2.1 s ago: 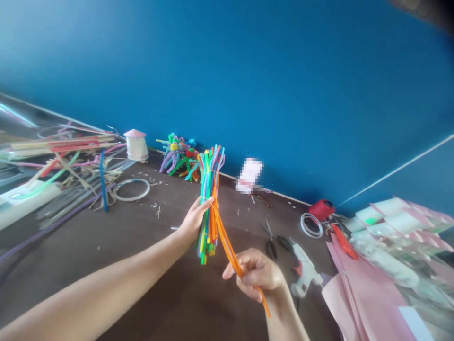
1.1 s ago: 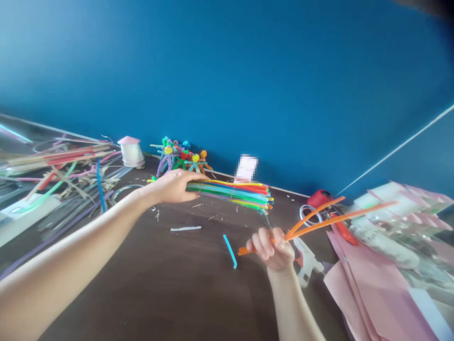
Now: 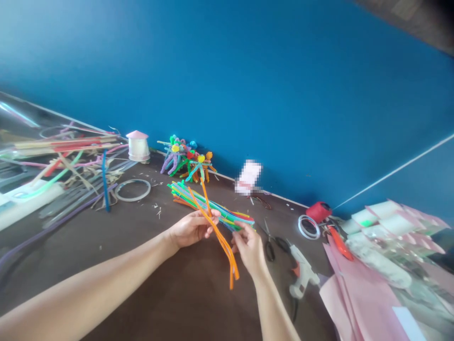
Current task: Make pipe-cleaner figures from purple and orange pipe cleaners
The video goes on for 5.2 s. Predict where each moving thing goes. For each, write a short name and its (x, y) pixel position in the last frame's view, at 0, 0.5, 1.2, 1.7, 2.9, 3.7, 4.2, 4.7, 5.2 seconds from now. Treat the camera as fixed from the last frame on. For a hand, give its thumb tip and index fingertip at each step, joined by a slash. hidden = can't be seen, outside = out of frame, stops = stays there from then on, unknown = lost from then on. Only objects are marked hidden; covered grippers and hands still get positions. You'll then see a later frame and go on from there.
bundle of multicolored pipe cleaners: (211, 207) (207, 205) (199, 192) (195, 190) stops
pair of orange pipe cleaners: (216, 230) (214, 228) (216, 222) (213, 225) (219, 226) (222, 230) (217, 230) (219, 229) (213, 207)
left hand: (214, 220)/(218, 215) (212, 219)/(219, 220) (217, 220)/(222, 215) (219, 221)/(225, 217) (223, 228)/(230, 222) (223, 224)/(221, 227) (216, 211)/(217, 221) (214, 207)/(214, 216) (203, 199)/(205, 202)
right hand: (233, 231)/(232, 225) (236, 227)/(238, 215) (231, 202)/(230, 196) (233, 200)/(230, 196) (217, 234)/(219, 245) (222, 235)/(217, 243) (216, 237)/(213, 253) (218, 238)/(218, 255) (247, 221)/(243, 229)

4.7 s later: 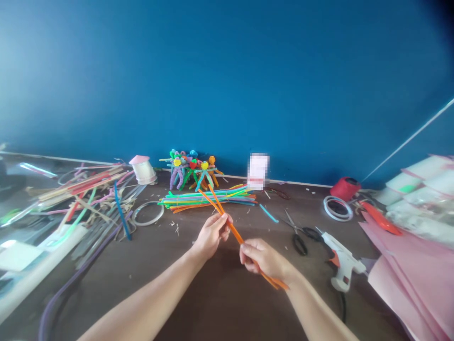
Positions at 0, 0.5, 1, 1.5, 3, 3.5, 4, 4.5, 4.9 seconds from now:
pair of orange pipe cleaners: (237, 235) (226, 213) (232, 212) (246, 224) (237, 230) (240, 238) (248, 220) (243, 233) (243, 235)
left hand: (227, 214)/(229, 222) (214, 207)/(217, 210) (222, 211)/(227, 211) (235, 221)/(237, 224) (229, 217)/(235, 218) (241, 228)/(245, 233) (238, 227)/(242, 213) (241, 233)/(242, 234) (244, 238)/(243, 239)
right hand: (239, 246)/(243, 263) (265, 220)/(263, 230) (256, 225)/(254, 223) (257, 226)/(253, 221) (244, 241)/(239, 232) (239, 241)/(242, 246) (256, 225)/(255, 223) (244, 236)/(244, 237) (245, 237)/(246, 244)

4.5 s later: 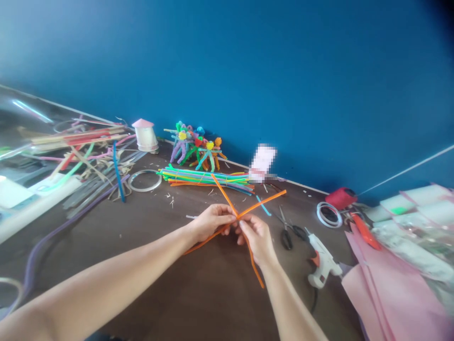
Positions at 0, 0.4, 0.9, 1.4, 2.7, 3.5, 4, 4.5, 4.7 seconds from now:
left hand: (237, 217)/(238, 218) (239, 223)/(237, 223) (239, 227)/(237, 224) (239, 222)/(237, 223) (232, 221)/(234, 224) (242, 220)/(238, 223) (243, 220)/(241, 221) (235, 225)/(237, 232) (237, 221)/(240, 223)
right hand: (239, 221)/(238, 222) (239, 222)/(239, 228) (238, 223)/(239, 231) (238, 222)/(239, 229) (241, 231)/(237, 230) (241, 232)/(244, 242) (244, 226)/(241, 225) (242, 225)/(242, 233) (242, 224)/(241, 231)

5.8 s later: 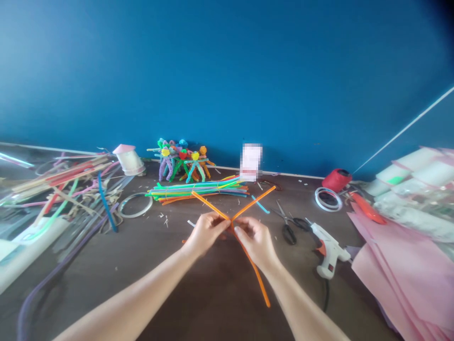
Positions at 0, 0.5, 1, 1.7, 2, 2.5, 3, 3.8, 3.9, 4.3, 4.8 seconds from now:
pair of orange pipe cleaners: (231, 221) (235, 230) (236, 226) (236, 229) (236, 227) (241, 223) (237, 227) (240, 226) (240, 225) (235, 231) (237, 224)
left hand: (232, 222)/(233, 225) (237, 232)/(232, 234) (235, 230)/(237, 230) (232, 227)/(231, 230) (232, 222)/(234, 222) (234, 232)/(239, 230) (228, 234)/(236, 236) (234, 232)/(237, 219) (232, 231)/(237, 222) (230, 231)/(235, 231) (235, 228)/(236, 218)
right hand: (236, 228)/(234, 224) (238, 229)/(237, 233) (239, 229)/(236, 228) (239, 232)/(241, 237) (240, 229)/(237, 233) (243, 226)/(241, 226) (240, 228)/(237, 230) (243, 227)/(240, 232) (243, 228)/(241, 232) (238, 233)/(239, 241) (242, 227)/(239, 230)

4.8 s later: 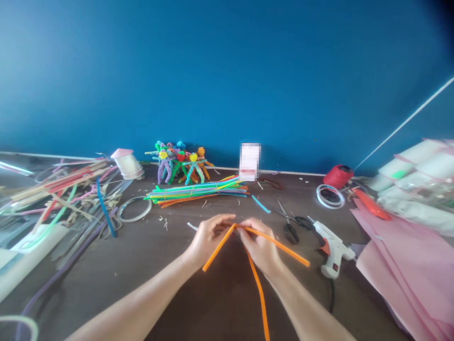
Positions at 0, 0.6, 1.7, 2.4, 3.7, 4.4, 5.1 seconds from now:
left hand: (235, 229)/(236, 219) (234, 228)/(237, 223) (233, 232)/(234, 237) (235, 237)/(235, 237) (233, 235)/(232, 227) (235, 231)/(234, 228) (230, 225)/(231, 224)
right hand: (242, 228)/(238, 231) (241, 228)/(237, 221) (243, 229)/(237, 224) (248, 228)/(240, 226) (244, 229)/(238, 217) stops

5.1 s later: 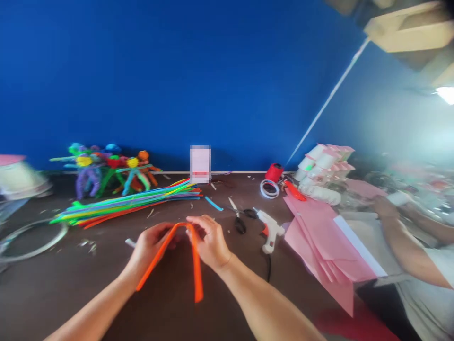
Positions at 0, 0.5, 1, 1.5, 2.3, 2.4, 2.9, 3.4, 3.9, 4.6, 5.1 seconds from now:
pair of orange pipe cleaners: (182, 224) (183, 227) (183, 231) (186, 238) (188, 232) (186, 233) (173, 222) (167, 233) (158, 233) (162, 231) (165, 238)
left hand: (178, 230)/(181, 229) (173, 228)/(178, 226) (174, 235)/(181, 228) (178, 238)/(184, 234) (180, 236)/(190, 233) (182, 240)/(192, 234) (171, 227)/(174, 226) (180, 255)/(179, 218) (177, 239)/(178, 227) (173, 241)/(180, 233) (176, 241)/(183, 237)
right hand: (190, 231)/(185, 221) (189, 231)/(183, 229) (190, 233)/(184, 233) (189, 239)/(178, 234) (193, 234)/(183, 229) (193, 234)/(184, 228) (196, 227)/(195, 225) (172, 255)/(172, 237) (167, 265)/(163, 235) (179, 240)/(178, 244) (191, 235)/(189, 229)

